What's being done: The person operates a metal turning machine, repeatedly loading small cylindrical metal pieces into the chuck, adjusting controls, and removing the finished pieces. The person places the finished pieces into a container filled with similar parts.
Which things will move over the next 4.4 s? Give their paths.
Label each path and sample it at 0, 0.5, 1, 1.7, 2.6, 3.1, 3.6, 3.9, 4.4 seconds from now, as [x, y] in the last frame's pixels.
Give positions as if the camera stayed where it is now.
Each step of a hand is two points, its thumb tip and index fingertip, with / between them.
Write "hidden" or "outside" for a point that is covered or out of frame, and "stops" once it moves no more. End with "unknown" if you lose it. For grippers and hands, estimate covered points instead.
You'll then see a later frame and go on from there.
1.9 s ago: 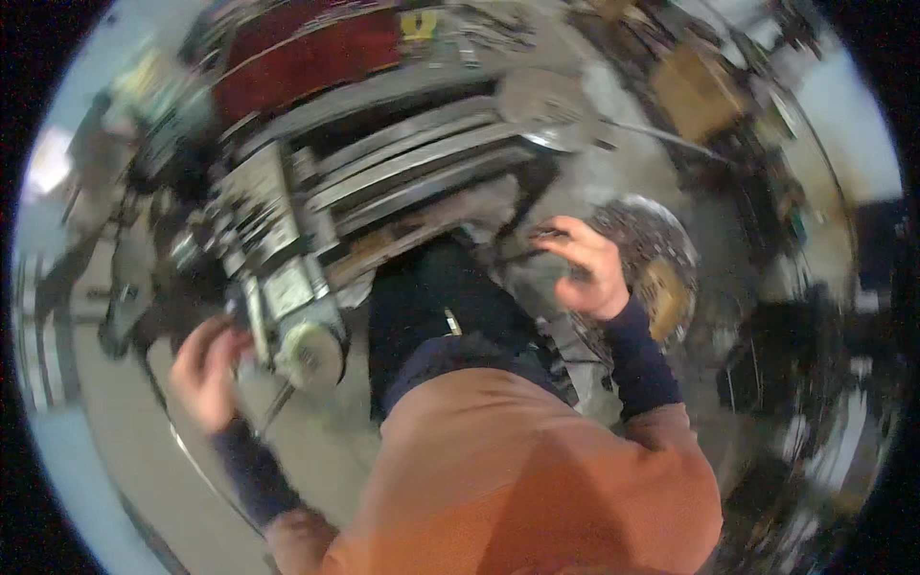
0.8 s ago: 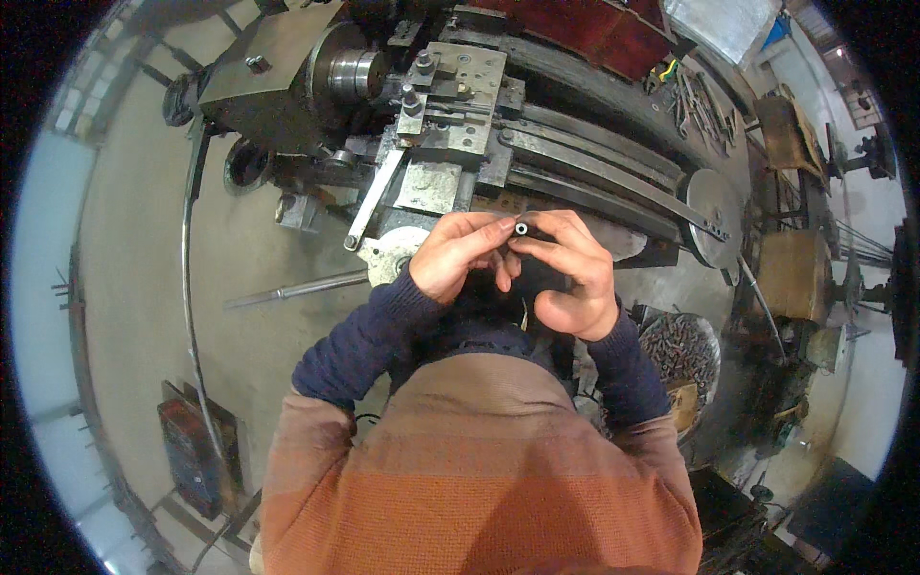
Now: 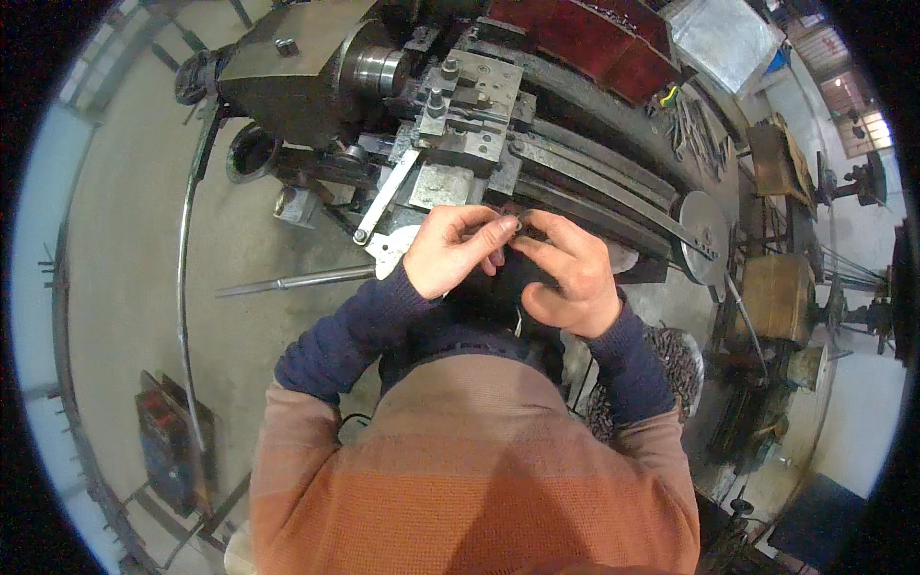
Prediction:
small hollow metal cylinder: [517, 226] [501, 224] [483, 218] [435, 95] hidden hidden [419, 91] hidden hidden
long steel collet lever: [183, 256] [183, 256] [183, 256] [186, 251] [148, 211] [142, 237] stops
steel feed lever with gray disc: [742, 308] [742, 308] [742, 308] [742, 308] [742, 308] [742, 308] [737, 299] [715, 325] [708, 326]
left hand: [509, 225]/[510, 241] [472, 216]/[495, 234] [453, 206]/[457, 208] [200, 310]/[187, 315] [173, 214]/[165, 207] [271, 210]/[268, 203] [222, 281]/[232, 283] [220, 293]/[229, 290] [219, 284]/[225, 276]
right hand: [534, 287]/[522, 240] [531, 287]/[511, 239] [499, 245]/[477, 218] [426, 85]/[416, 81] [454, 74]/[441, 62] [715, 244]/[713, 228] [735, 318]/[741, 318] [709, 348]/[716, 349] [698, 358]/[703, 357]

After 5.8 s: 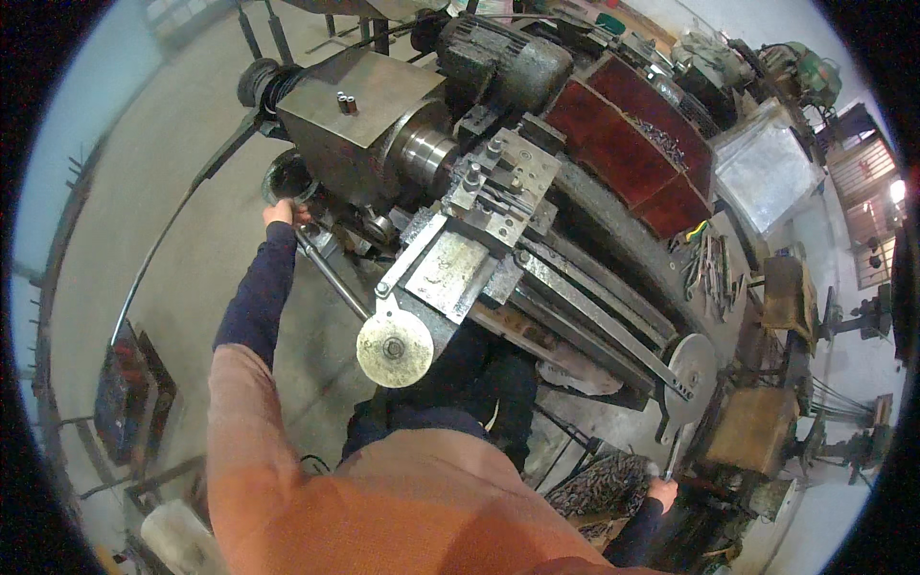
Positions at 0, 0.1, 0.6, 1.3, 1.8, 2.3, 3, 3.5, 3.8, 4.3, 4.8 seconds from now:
small hollow metal cylinder: hidden hidden hidden hidden hidden hidden [483, 234] [448, 221] [482, 180] [477, 169] [494, 180]
long steel collet lever: [167, 227] [167, 227] [167, 227] [167, 227] [167, 227] [202, 233] [176, 263] [176, 263] [176, 263] [188, 256] [158, 213]
steel feed lever with bright disc: [336, 280] [334, 282] [335, 278] [317, 276] stops
steel feed lever with gray disc: [673, 456] [680, 448] [713, 446] [703, 465] stops
metal tool post carriage: [502, 190] [511, 192] [494, 186] [434, 191] stops
left hand: [288, 204]/[294, 209] [285, 205]/[290, 209] [291, 200]/[294, 205] [321, 240]/[313, 237] [219, 200]/[215, 196] [202, 281]/[185, 289] [425, 236]/[447, 258] [402, 228]/[405, 236] [279, 198]/[285, 186] [199, 287]/[188, 283] [154, 235]/[153, 226]
right hand: [661, 475]/[667, 481] [670, 469]/[676, 474] [700, 444]/[719, 440] [671, 425]/[683, 409] [483, 189]/[480, 166] [441, 174]/[452, 159] [459, 297]/[437, 257] [424, 271]/[407, 248] [462, 192]/[454, 177] [456, 178]/[458, 168] [455, 176]/[454, 166]

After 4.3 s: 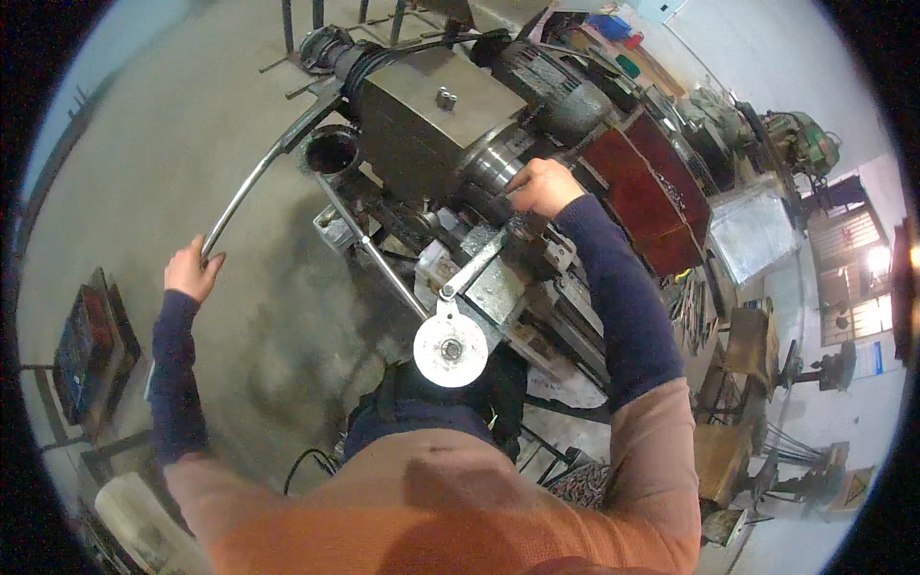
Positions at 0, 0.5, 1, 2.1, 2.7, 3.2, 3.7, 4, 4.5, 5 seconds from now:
long steel collet lever: [224, 218] [186, 160] [216, 166] [216, 166] [216, 166] [216, 166] [216, 166] [216, 166] [222, 195] [242, 206]
steel feed lever with gray disc: [686, 468] [686, 468] [686, 468] [647, 469] [667, 462] [682, 466] stops
metal tool post carriage: [596, 239] [596, 239] [596, 239] [581, 221] [582, 225] [565, 221] stops
left hand: [216, 255]/[201, 247] [164, 185]/[163, 175] [317, 219]/[313, 214] [324, 191]/[317, 189] [330, 186]/[323, 188] [308, 206]/[296, 197] [334, 226]/[325, 225] [318, 218]/[312, 211] [208, 218]/[190, 230] [423, 261]/[415, 259]
right hand: [519, 203]/[520, 193] [523, 202]/[520, 191] [644, 355]/[649, 333] [629, 494]/[634, 501] [656, 478]/[660, 485] [630, 477]/[649, 473] [648, 450]/[657, 440] [648, 308]/[657, 281] [510, 201]/[517, 192] [506, 336]/[508, 313]

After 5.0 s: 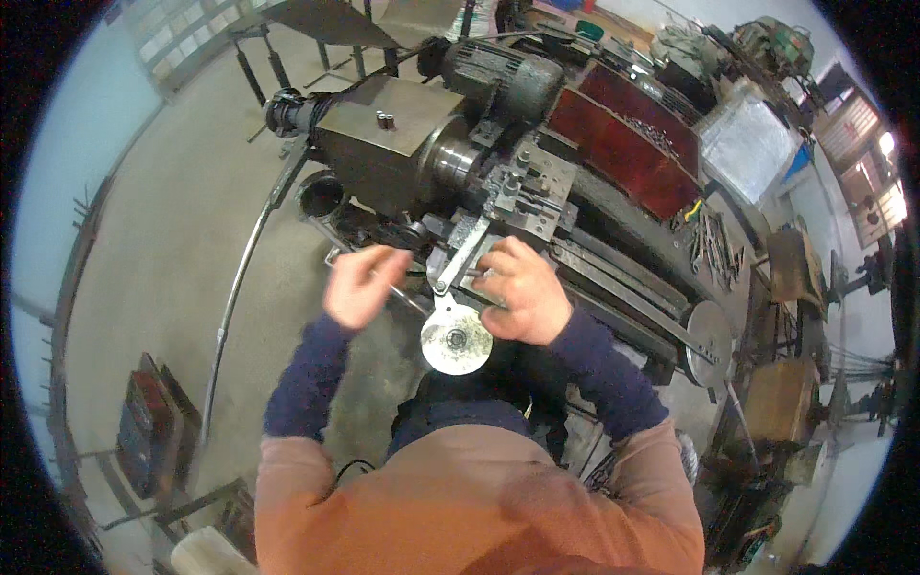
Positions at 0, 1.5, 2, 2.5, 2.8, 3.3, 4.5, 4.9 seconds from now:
small hollow metal cylinder: [381, 119] [381, 119] [381, 119] [381, 119] [363, 117] [476, 274] [475, 181] [477, 182]
left hand: [397, 263]/[394, 265] [514, 298]/[518, 313] [379, 188]/[383, 180] [370, 123]/[374, 103] [360, 118]/[360, 107] [473, 284]/[478, 268] [233, 293]/[223, 275] [239, 310]/[229, 302]
right hand: [491, 311]/[486, 288] [534, 332]/[526, 301] [660, 170]/[662, 135] [629, 275]/[629, 247] [641, 285]/[642, 259] [559, 338]/[538, 298] [489, 191]/[483, 181] [491, 191]/[481, 180]

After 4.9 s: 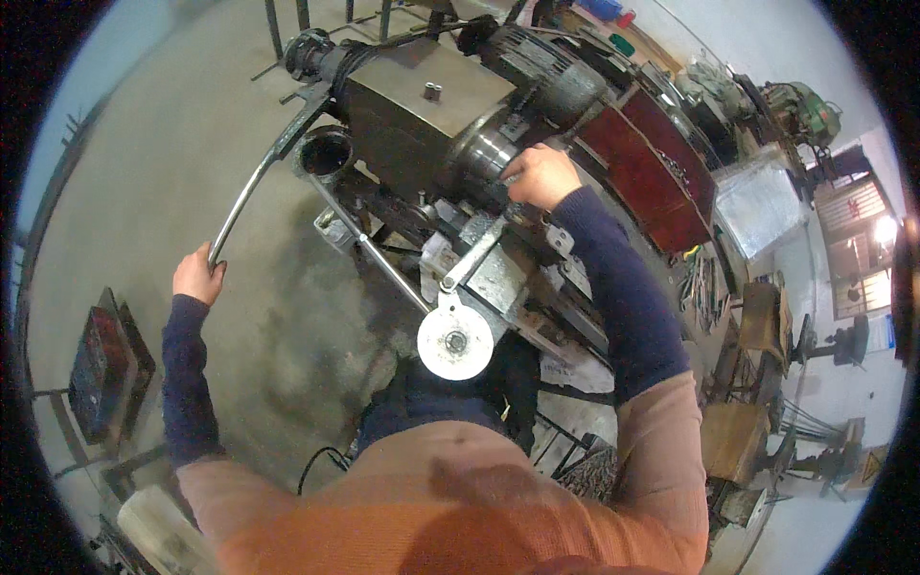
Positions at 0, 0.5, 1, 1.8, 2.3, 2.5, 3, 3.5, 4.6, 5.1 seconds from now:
long steel collet lever: [234, 213] [187, 165] [204, 187] [204, 187] [204, 187] [204, 187] [204, 187] [204, 187] [206, 206] [250, 224]
steel feed lever with bright disc: [391, 272] [391, 272] [391, 272] [407, 278] [410, 277] [421, 277] [399, 276] [391, 267] stops
steel feed lever with gray disc: [704, 451] [704, 451] [704, 451] [681, 441] [664, 451] [665, 448] [696, 433] [702, 446] stops
left hand: [217, 265]/[207, 254] [159, 202]/[155, 194] [322, 229]/[315, 225] [323, 178]/[317, 187] [330, 191]/[323, 194] [331, 188]/[326, 192] [329, 188]/[325, 190] [321, 223]/[311, 216] [198, 222]/[183, 238] [375, 244]/[373, 243]
right hand: [520, 192]/[511, 178] [519, 194]/[514, 182] [643, 321]/[649, 292] [675, 457]/[679, 461] [645, 477]/[653, 481] [645, 474]/[653, 479] [690, 439]/[696, 443] [630, 455]/[644, 452] [504, 190]/[511, 176] [529, 310]/[521, 277]

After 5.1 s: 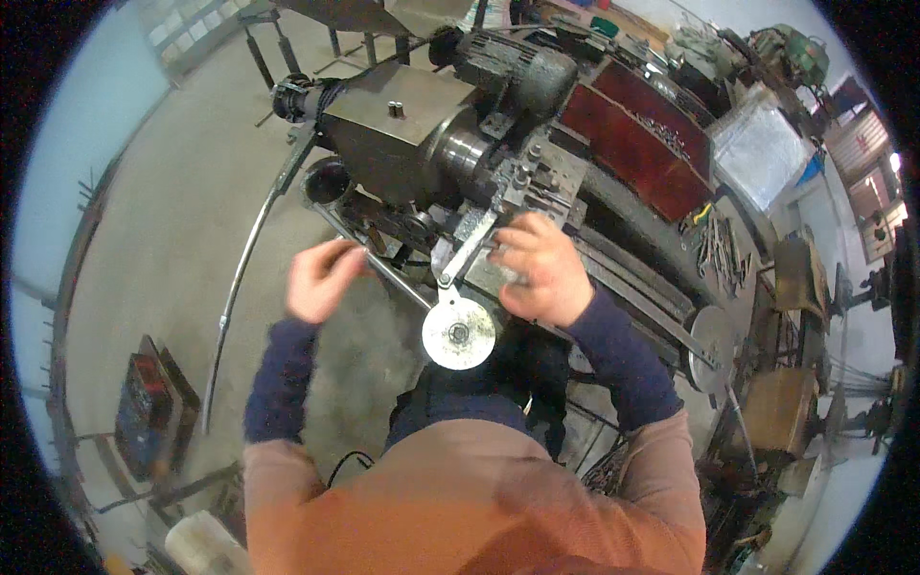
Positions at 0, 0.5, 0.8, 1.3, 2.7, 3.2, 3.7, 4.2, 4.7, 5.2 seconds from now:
small hollow metal cylinder: [392, 109] [392, 109] [392, 109] [392, 109] [358, 126] [505, 300] [506, 312] [495, 176] [479, 174] [488, 177]
long steel collet lever: [249, 249] [249, 249] [249, 249] [249, 249] [249, 249] [249, 249] [249, 249] [249, 249] [233, 262] [200, 220]
left hand: [361, 252]/[362, 252] [512, 283]/[531, 294] [515, 286]/[535, 300] [536, 281]/[533, 298] [367, 133]/[364, 125] [504, 312]/[509, 304] [495, 323]/[500, 310] [281, 245]/[277, 224] [232, 298]/[217, 286] [179, 250]/[175, 242]
right hand: [513, 290]/[497, 258] [541, 328]/[532, 301] [549, 334]/[534, 299] [550, 325]/[540, 294] [646, 273]/[645, 241] [547, 347]/[525, 311] [529, 342]/[509, 323] [516, 198]/[505, 179] [495, 185]/[484, 173] [497, 186]/[489, 174]

